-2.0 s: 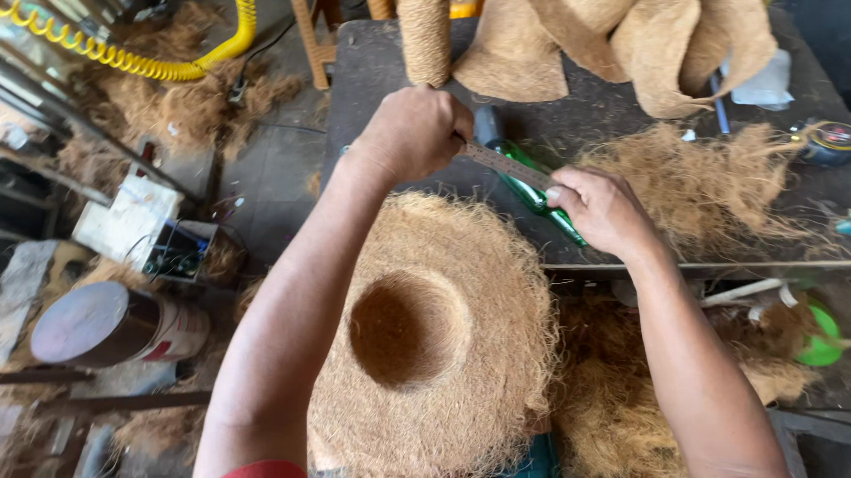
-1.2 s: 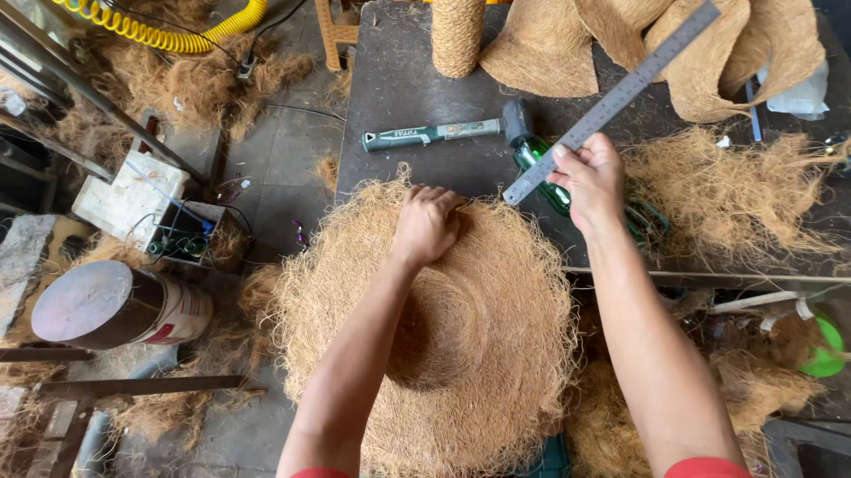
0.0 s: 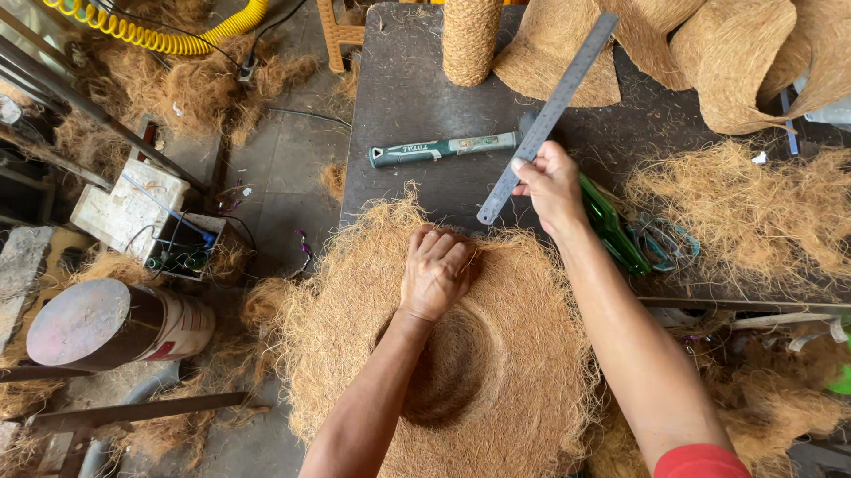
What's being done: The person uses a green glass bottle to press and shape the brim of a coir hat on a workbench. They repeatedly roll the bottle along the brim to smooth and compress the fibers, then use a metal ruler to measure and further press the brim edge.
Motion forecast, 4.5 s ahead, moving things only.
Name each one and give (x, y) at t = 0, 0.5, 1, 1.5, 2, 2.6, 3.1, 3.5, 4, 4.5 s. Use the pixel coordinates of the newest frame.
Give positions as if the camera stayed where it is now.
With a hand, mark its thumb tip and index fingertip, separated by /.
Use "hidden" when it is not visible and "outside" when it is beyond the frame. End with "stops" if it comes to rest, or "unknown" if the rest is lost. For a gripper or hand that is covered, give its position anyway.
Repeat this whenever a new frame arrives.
metal ruler: (547, 118) (512, 134) (539, 118) (537, 124) (532, 130) (526, 128) (540, 138) (538, 139) (537, 143) (528, 150)
right hand: (517, 162)/(522, 154) (494, 178)/(496, 172) (507, 181)/(509, 170) (499, 209)/(504, 205) (508, 184)/(510, 176) (503, 185)/(505, 175) (514, 187)/(518, 178) (514, 192)/(514, 182) (514, 183)/(517, 177) (497, 210)/(499, 201)

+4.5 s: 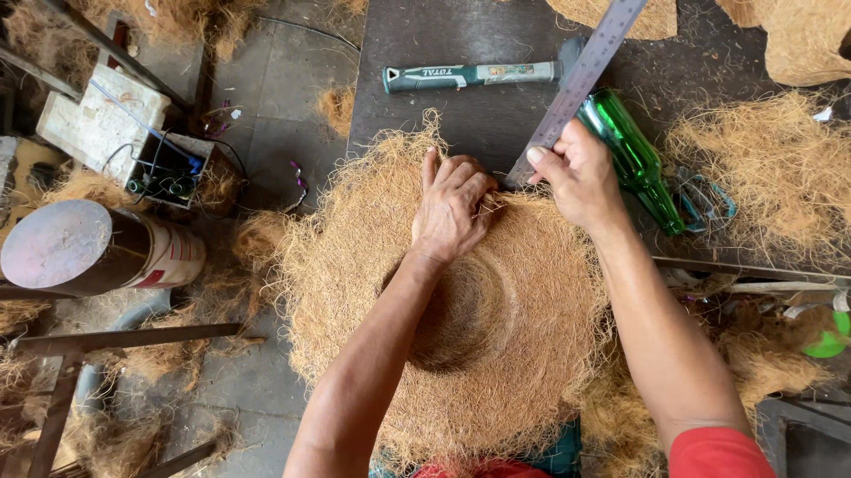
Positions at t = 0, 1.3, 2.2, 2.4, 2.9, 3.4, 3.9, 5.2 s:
metal ruler: (580, 80) (599, 69) (573, 51) (540, 62) (540, 42) (505, 57) (539, 88) (593, 86)
left hand: (493, 193)/(494, 193) (474, 184)/(478, 178) (466, 193)/(474, 190) (465, 194)/(474, 191) (449, 193)/(459, 137) (447, 185)/(449, 180) (447, 192)/(461, 170) (481, 201)/(480, 195)
right hand: (532, 150)/(535, 140) (550, 121)/(549, 117) (530, 107)/(534, 117) (514, 120)/(515, 120) (495, 149)/(493, 133) (483, 145)/(489, 141) (493, 187)/(491, 178) (547, 153)/(543, 148)

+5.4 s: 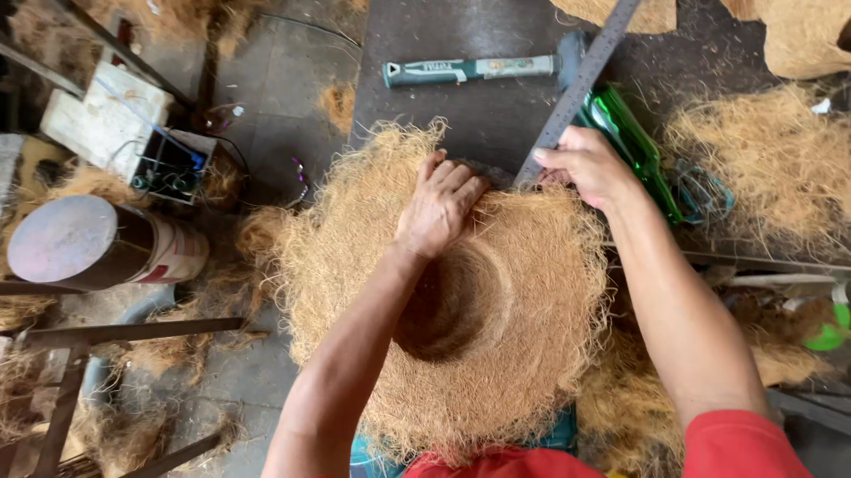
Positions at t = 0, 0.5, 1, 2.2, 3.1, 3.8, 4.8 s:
metal ruler: (580, 85) (571, 155) (585, 91) (581, 103) (587, 105) (613, 115) (550, 97)
left hand: (475, 188)/(478, 187) (486, 191)/(491, 178) (487, 196)/(484, 192) (482, 190)/(486, 192) (504, 209)/(502, 206) (503, 215)/(503, 206) (481, 194)/(483, 194)
right hand: (537, 153)/(533, 142) (530, 211)/(540, 216) (546, 138)/(549, 138) (564, 175)/(554, 161) (544, 158)/(542, 156) (534, 209)/(534, 215) (525, 169)/(523, 159)

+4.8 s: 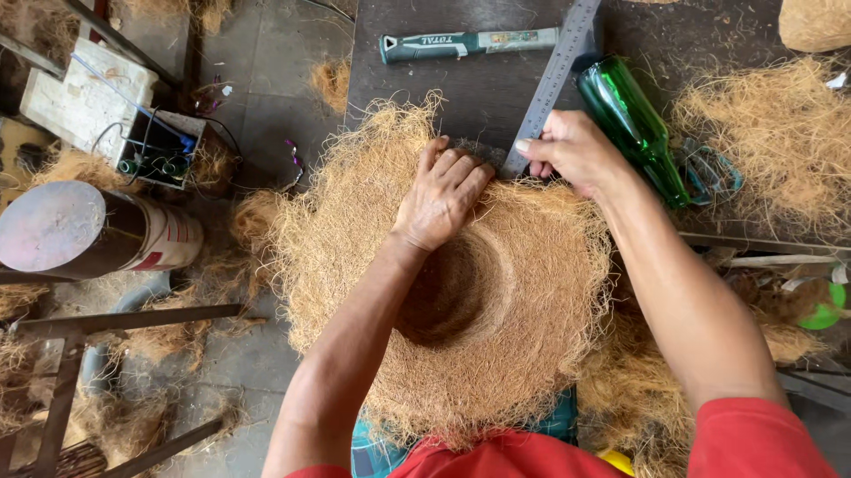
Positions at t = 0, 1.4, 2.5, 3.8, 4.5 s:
metal ruler: (555, 73) (624, 97) (592, 54) (559, 75) (571, 76)
left hand: (481, 176)/(484, 176) (483, 176)/(486, 176) (463, 174)/(475, 136) (454, 176)/(459, 173) (460, 174)/(464, 169)
right hand: (526, 150)/(524, 139) (548, 185)/(553, 193) (524, 154)/(523, 150) (530, 143)/(524, 136) (533, 165)/(527, 157)

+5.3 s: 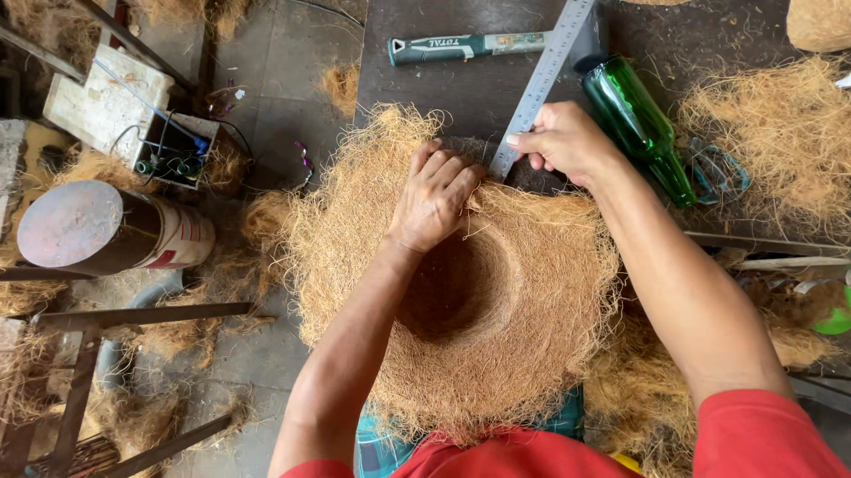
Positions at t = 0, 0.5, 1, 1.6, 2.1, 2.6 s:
metal ruler: (544, 74) (530, 82) (555, 68) (516, 74) (541, 81) (575, 91)
left hand: (489, 191)/(479, 177) (483, 173)/(481, 174) (452, 176)/(463, 134) (441, 180)/(454, 173) (451, 179)/(468, 153) (451, 181)/(463, 177)
right hand: (519, 141)/(519, 132) (506, 154)/(500, 140) (521, 159)/(522, 159) (491, 152)/(486, 142) (506, 177)/(500, 168) (547, 165)/(539, 155)

